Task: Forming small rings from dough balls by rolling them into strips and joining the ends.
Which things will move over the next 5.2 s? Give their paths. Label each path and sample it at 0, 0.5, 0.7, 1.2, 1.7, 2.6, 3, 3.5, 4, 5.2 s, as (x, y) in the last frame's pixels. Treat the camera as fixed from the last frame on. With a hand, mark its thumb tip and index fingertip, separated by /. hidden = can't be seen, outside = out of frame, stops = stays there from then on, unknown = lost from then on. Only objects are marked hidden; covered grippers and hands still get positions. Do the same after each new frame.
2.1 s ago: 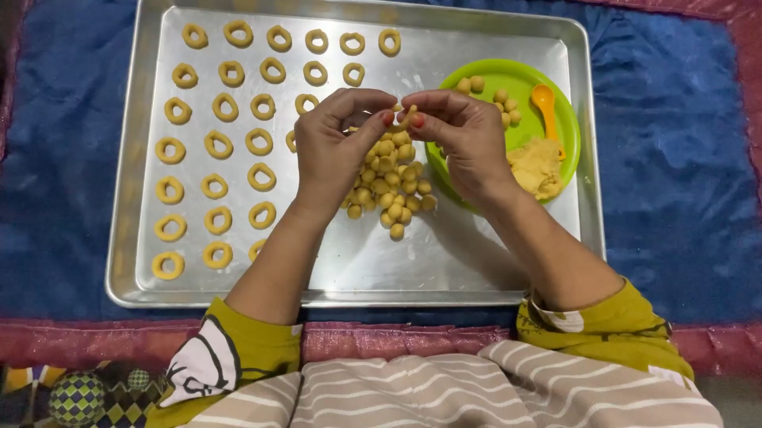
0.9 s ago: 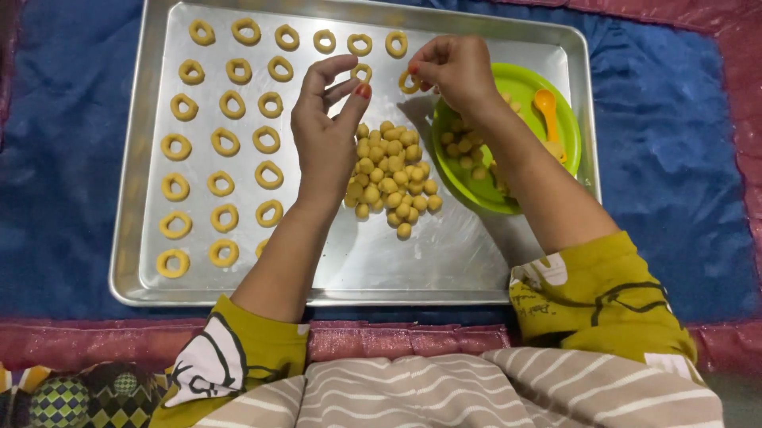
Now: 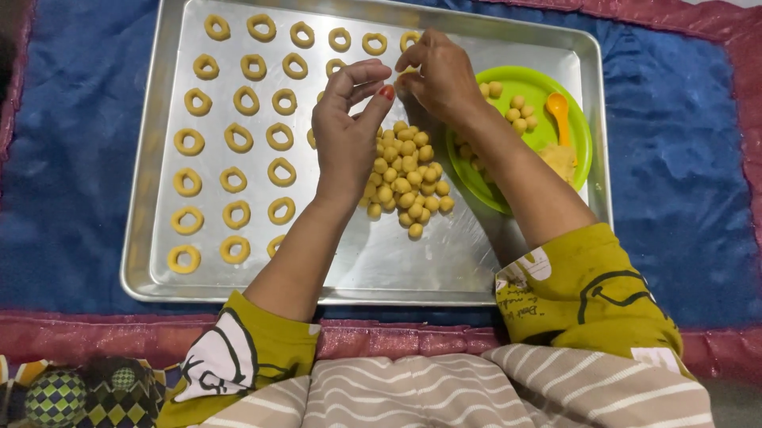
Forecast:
small yellow dough piece: hidden hidden hidden hidden hidden hidden hidden (423, 155) hidden (404, 122)
left hand: (389, 95)/(386, 75) (392, 96)/(390, 77) (394, 99)/(396, 81) (405, 101)/(405, 85) (417, 107)/(418, 97) (437, 117)/(440, 99) (435, 119)/(441, 98) (443, 108)/(449, 98) (365, 75)/(428, 78) (334, 76)/(425, 60)
right hand: (403, 83)/(404, 73) (403, 77)/(402, 78) (401, 78)/(402, 77) (389, 144)/(399, 146) (375, 255)/(396, 255) (417, 163)/(425, 158) (408, 178)/(421, 179) (412, 153)/(426, 148) (386, 180)/(387, 119) (366, 202)/(411, 105)

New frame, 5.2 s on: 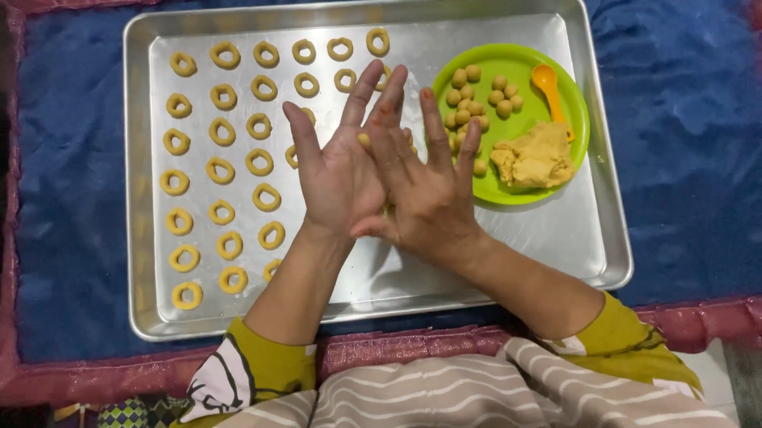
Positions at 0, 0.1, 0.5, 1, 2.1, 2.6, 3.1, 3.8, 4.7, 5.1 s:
small yellow dough piece: (366, 140) (341, 158) (346, 124) (339, 150) (372, 148) (348, 158) hidden hidden hidden (372, 166)
left hand: (284, 112)/(380, 69) (268, 108)/(356, 59) (265, 99)/(359, 56) (278, 104)/(365, 69) (290, 110)/(381, 83) (285, 109)/(373, 78) (298, 110)/(394, 81) (291, 115)/(381, 78) (284, 117)/(381, 79) (276, 115)/(388, 77)
right hand: (341, 227)/(371, 121) (323, 277)/(335, 170) (331, 224)/(351, 120) (329, 264)/(334, 166) (357, 224)/(377, 125) (344, 255)/(340, 158) (352, 261)/(345, 161) (347, 262)/(340, 161) (344, 278)/(327, 181) (359, 221)/(381, 106)

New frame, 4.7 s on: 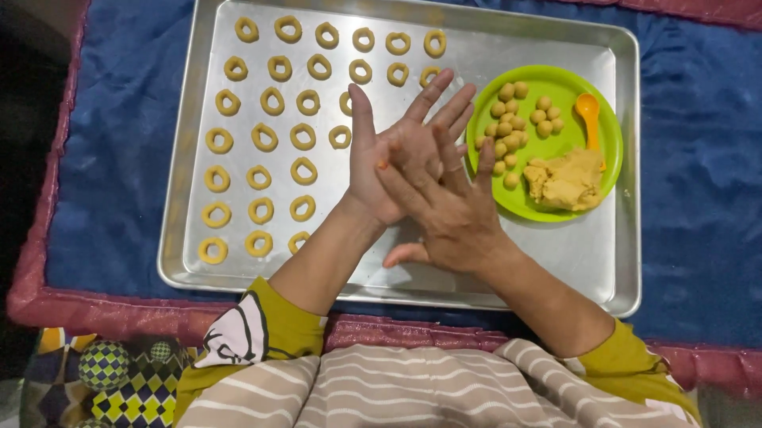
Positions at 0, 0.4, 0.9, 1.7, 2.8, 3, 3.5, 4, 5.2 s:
small yellow dough piece: hidden (427, 155) hidden hidden hidden (413, 147) (417, 157) hidden (380, 161)
left hand: (352, 92)/(450, 74) (349, 87)/(458, 73) (350, 90)/(453, 71) (347, 88)/(445, 70) (355, 88)/(457, 72) (353, 85)/(455, 67) (357, 86)/(466, 70) (355, 87)/(458, 68) (351, 83)/(453, 63)
right hand: (374, 259)/(378, 162) (404, 205)/(446, 99) (379, 244)/(399, 138) (371, 254)/(376, 147) (375, 250)/(388, 143) (386, 214)/(416, 107) (392, 232)/(415, 117) (377, 250)/(382, 145) (364, 264)/(369, 166)

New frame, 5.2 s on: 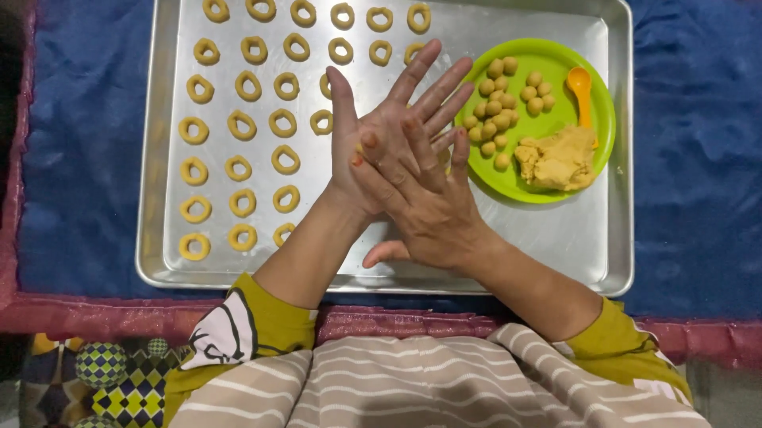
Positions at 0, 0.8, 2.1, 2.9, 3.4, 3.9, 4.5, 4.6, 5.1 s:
small yellow dough piece: (363, 152) (449, 140) (446, 124) (443, 125) (380, 87) stops
left hand: (329, 70)/(436, 47) (436, 110)/(470, 116) (435, 119)/(439, 105) (422, 96)/(420, 69) (335, 58)/(321, 32) (344, 59)/(336, 40) (351, 64)/(346, 43) (353, 65)/(347, 44) (279, 71)/(350, 15)
right hand: (351, 258)/(352, 158) (462, 127)/(460, 120) (454, 125)/(468, 107) (451, 119)/(454, 110) (389, 76)/(387, 74) (395, 77)/(395, 74) (388, 120)/(388, 108) (389, 121)/(393, 112) (349, 214)/(364, 142)

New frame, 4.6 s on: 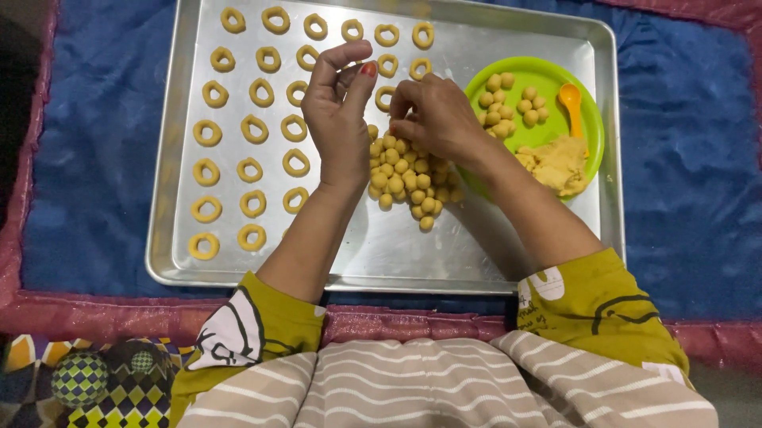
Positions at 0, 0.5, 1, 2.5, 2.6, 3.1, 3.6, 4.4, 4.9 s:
small yellow dough piece: hidden (380, 144) (347, 118) (406, 126) (371, 147) (401, 129) (401, 127) (400, 124) (394, 129)
left hand: (369, 72)/(366, 52) (303, 75)/(369, 26) (300, 61)/(341, 50) (317, 75)/(418, 37) (303, 74)/(390, 29) (319, 82)/(415, 39) (305, 83)/(395, 35) (323, 78)/(421, 47) (319, 75)/(416, 44)
right hand: (397, 129)/(401, 120) (363, 214)/(379, 145) (423, 86)/(420, 82) (385, 200)/(411, 94) (364, 253)/(364, 148) (377, 206)/(408, 95) (359, 229)/(372, 131) (374, 194)/(404, 91) (373, 203)/(399, 100)

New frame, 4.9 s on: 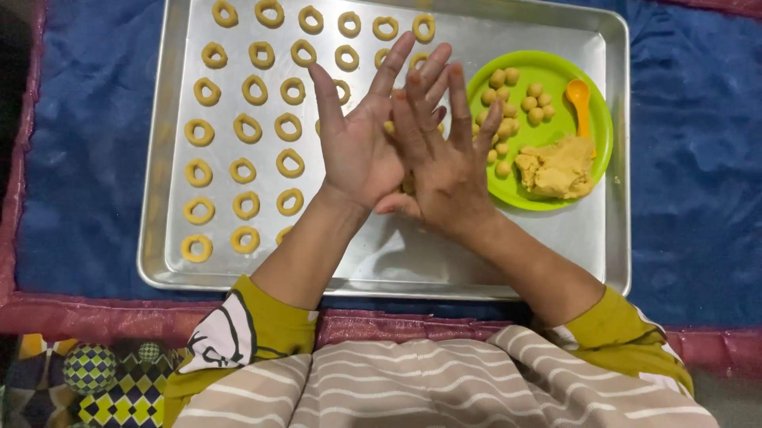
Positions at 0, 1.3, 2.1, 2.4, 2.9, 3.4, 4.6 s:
small yellow dough piece: (391, 127) (371, 127) (382, 135) (381, 134) (382, 129) (383, 124) hidden
right hand: (368, 204)/(396, 97) (355, 240)/(362, 129) (375, 209)/(375, 105) (375, 212)/(371, 105) (376, 241)/(353, 141) (371, 200)/(378, 89) (358, 243)/(344, 143)

